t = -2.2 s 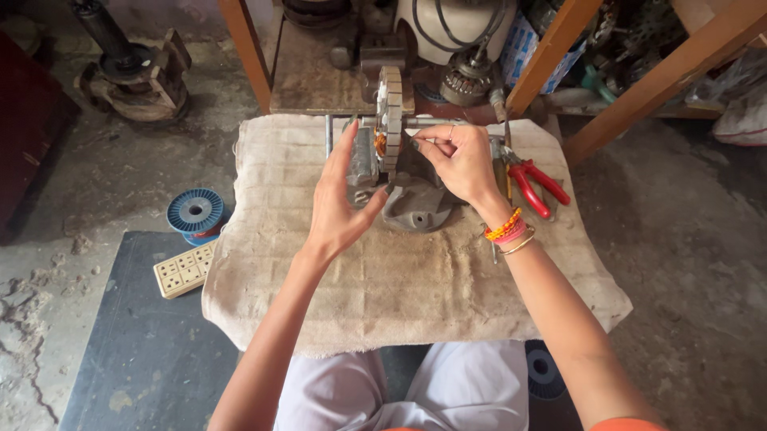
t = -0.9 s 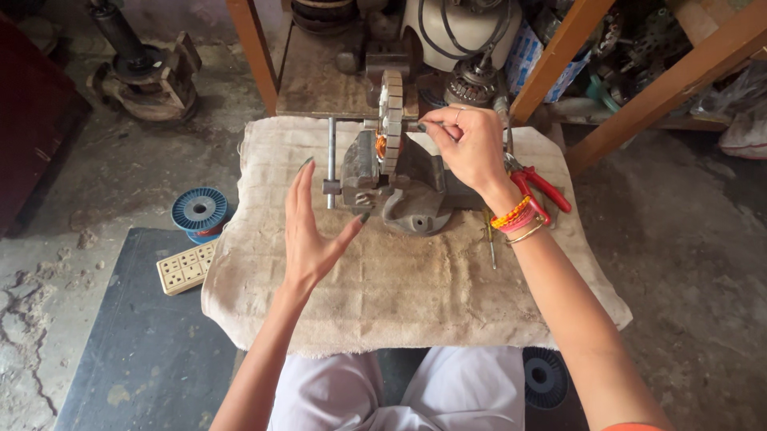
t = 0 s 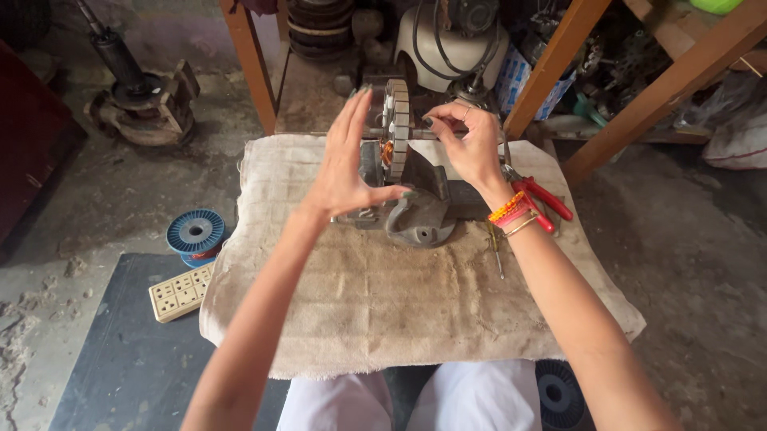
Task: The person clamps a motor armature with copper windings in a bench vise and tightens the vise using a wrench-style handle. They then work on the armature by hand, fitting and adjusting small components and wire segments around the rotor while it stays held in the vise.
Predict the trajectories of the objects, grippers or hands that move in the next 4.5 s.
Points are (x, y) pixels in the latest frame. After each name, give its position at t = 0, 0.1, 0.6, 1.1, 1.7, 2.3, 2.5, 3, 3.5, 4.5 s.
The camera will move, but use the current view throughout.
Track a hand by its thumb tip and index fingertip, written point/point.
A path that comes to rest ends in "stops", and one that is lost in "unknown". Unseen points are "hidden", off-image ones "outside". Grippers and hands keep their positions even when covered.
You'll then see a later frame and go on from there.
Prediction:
thin copper wire lead with white sleeve: (424, 119) (424, 119) (429, 112) (423, 109) (423, 109) (418, 114) (409, 113) (396, 128) (391, 128) (416, 104)
left hand: (410, 193)/(365, 91) (402, 198)/(367, 82) (410, 176)/(399, 80) (411, 175)/(397, 75) (409, 112)/(414, 107) (402, 118)/(409, 105) (383, 118)/(386, 105) (374, 127)/(372, 118) (363, 128)/(359, 120) (392, 110)/(394, 99)
right hand: (429, 119)/(429, 115) (429, 118)/(427, 115) (435, 112)/(433, 113) (430, 107)/(429, 104) (438, 104)/(429, 111) (409, 141)/(406, 134) stops

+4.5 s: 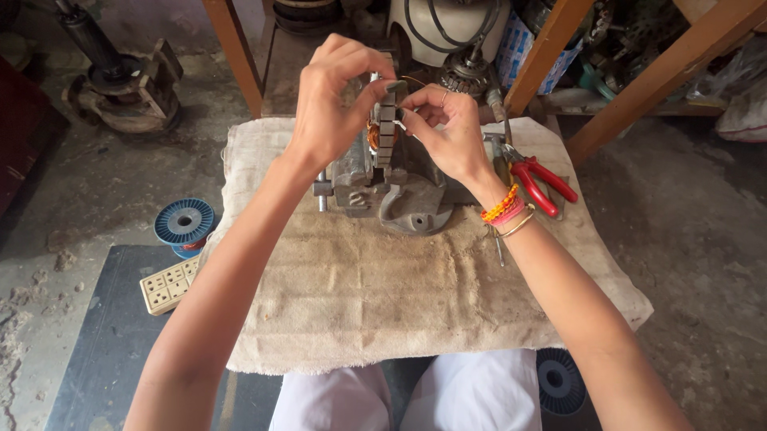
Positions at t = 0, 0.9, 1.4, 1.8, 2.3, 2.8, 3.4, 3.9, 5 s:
thin copper wire lead with white sleeve: (410, 80) (412, 132) (412, 178) (397, 161) (407, 128) (408, 121) (408, 119) (407, 118) (418, 105)
left hand: (383, 88)/(385, 75) (380, 130)/(383, 109) (402, 164)/(414, 157) (420, 173)/(433, 176) (383, 177)/(374, 165) (397, 147)/(376, 108) (396, 146)/(375, 106) (399, 148)/(374, 104) (403, 155)/(367, 99)
right hand: (405, 116)/(400, 111) (432, 130)/(427, 131) (441, 188)/(431, 186) (403, 164)/(401, 158) (415, 136)/(410, 131) (417, 125)/(411, 116) (418, 121)/(414, 112) (418, 120)/(413, 109) (428, 106)/(426, 96)

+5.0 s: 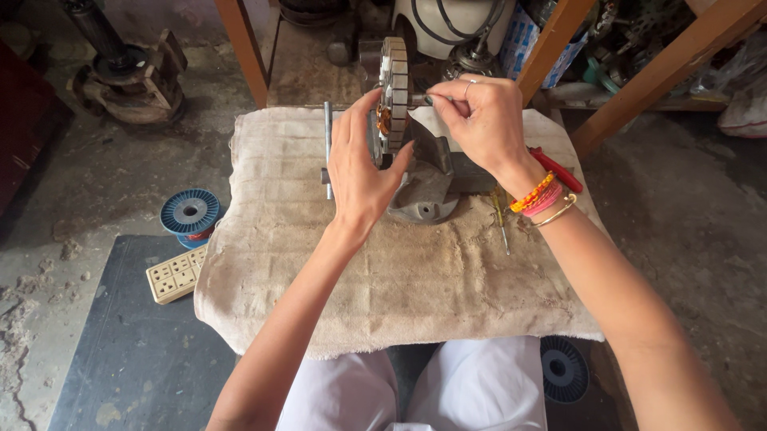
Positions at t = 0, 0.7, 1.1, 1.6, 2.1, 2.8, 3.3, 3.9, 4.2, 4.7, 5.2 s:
thin copper wire lead with white sleeve: (424, 96) (419, 95) (413, 86) (414, 90) (425, 95) (443, 84) (424, 91) (425, 91) (445, 99) (434, 104) (417, 112)
left hand: (409, 146)/(374, 89) (406, 149)/(370, 97) (413, 102)/(385, 38) (408, 94)/(405, 85) (424, 83)/(420, 76) (440, 69)/(444, 62) (395, 75)/(391, 76) (394, 75)/(392, 77) (440, 98)/(433, 93) (431, 113)/(432, 88) (395, 161)/(372, 65)
right hand: (434, 97)/(432, 88) (430, 92)/(428, 84) (417, 88)/(417, 81) (429, 92)/(421, 87) (429, 111)/(423, 98) (444, 103)/(442, 97) (432, 98)/(429, 92) (438, 98)/(435, 93) (449, 111)/(442, 102) (423, 114)/(420, 98) (423, 117)/(420, 114)

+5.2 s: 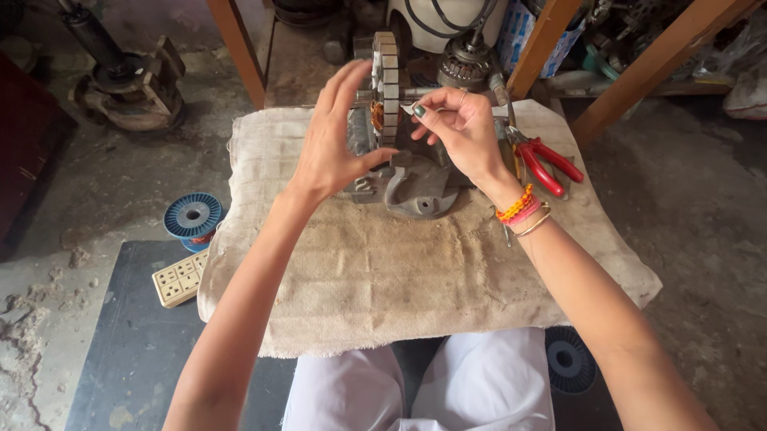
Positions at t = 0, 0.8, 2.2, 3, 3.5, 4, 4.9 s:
thin copper wire lead with white sleeve: (413, 108) (409, 99) (398, 93) (417, 107) (414, 105) (416, 115) (414, 116)
left hand: (394, 157)/(366, 61) (407, 120)/(374, 78) (403, 112)/(378, 91) (408, 114)/(412, 100) (405, 159)/(363, 87) (417, 151)/(375, 66) (410, 148)/(374, 85)
right hand: (420, 112)/(417, 109) (417, 97)/(413, 95) (407, 96)/(401, 87) (416, 120)/(408, 99) (423, 116)/(420, 106) (423, 121)/(423, 114) (422, 123)/(422, 116)

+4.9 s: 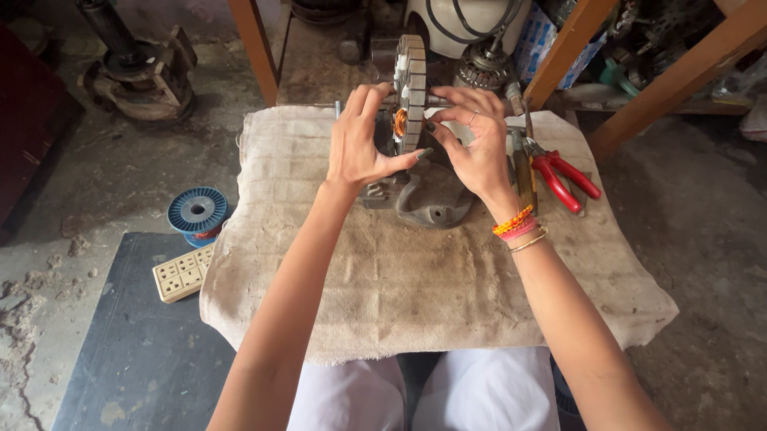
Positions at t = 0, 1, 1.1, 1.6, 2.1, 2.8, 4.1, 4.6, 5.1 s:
thin copper wire lead with white sleeve: (428, 121) (434, 109) (437, 103) (433, 102) (418, 119) (424, 113) (405, 65) (418, 65) (424, 88)
left hand: (423, 153)/(390, 88) (430, 146)/(384, 78) (432, 145)/(378, 72) (427, 106)/(426, 93) (387, 119)/(400, 106) (393, 111)/(395, 103) (403, 73)/(401, 68) (406, 88)/(404, 81) (405, 88)/(396, 88)
right hand: (435, 129)/(436, 121) (443, 110)/(444, 106) (444, 102)/(446, 97) (440, 122)/(441, 98) (430, 130)/(429, 120) (434, 125)/(439, 120) (411, 57)/(417, 40) (443, 76)/(428, 61) (448, 89)/(432, 85)

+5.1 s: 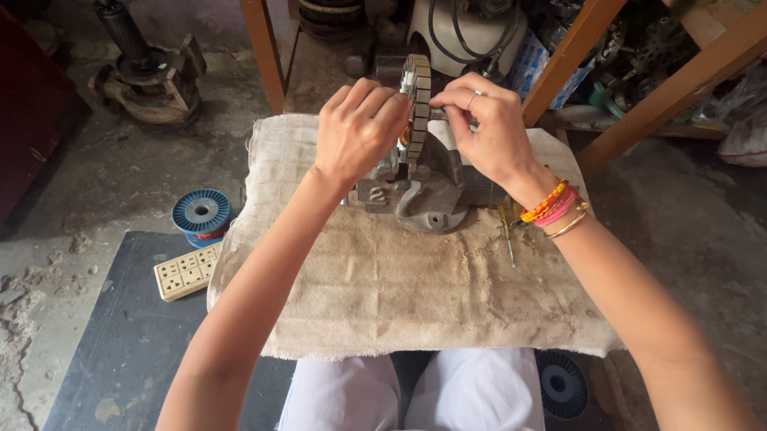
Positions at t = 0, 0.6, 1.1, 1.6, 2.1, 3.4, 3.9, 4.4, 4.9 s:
thin copper wire lead with white sleeve: (425, 103) (425, 108) (423, 105) (431, 115) (431, 122) (452, 162) (454, 169) stops
left hand: (407, 102)/(399, 101) (402, 102)/(391, 108) (393, 104)/(388, 96) (401, 152)/(390, 98) (416, 165)/(397, 107) (376, 99)/(363, 45) (400, 122)/(392, 68) (394, 124)/(391, 70) (397, 128)/(389, 72)
right hand: (448, 104)/(432, 100) (445, 108)/(432, 104) (447, 110)/(431, 103) (452, 122)/(436, 112) (452, 131)/(435, 119) (421, 139)/(424, 103) (421, 142)/(423, 106) (428, 137)/(423, 106) (418, 144)/(421, 105)

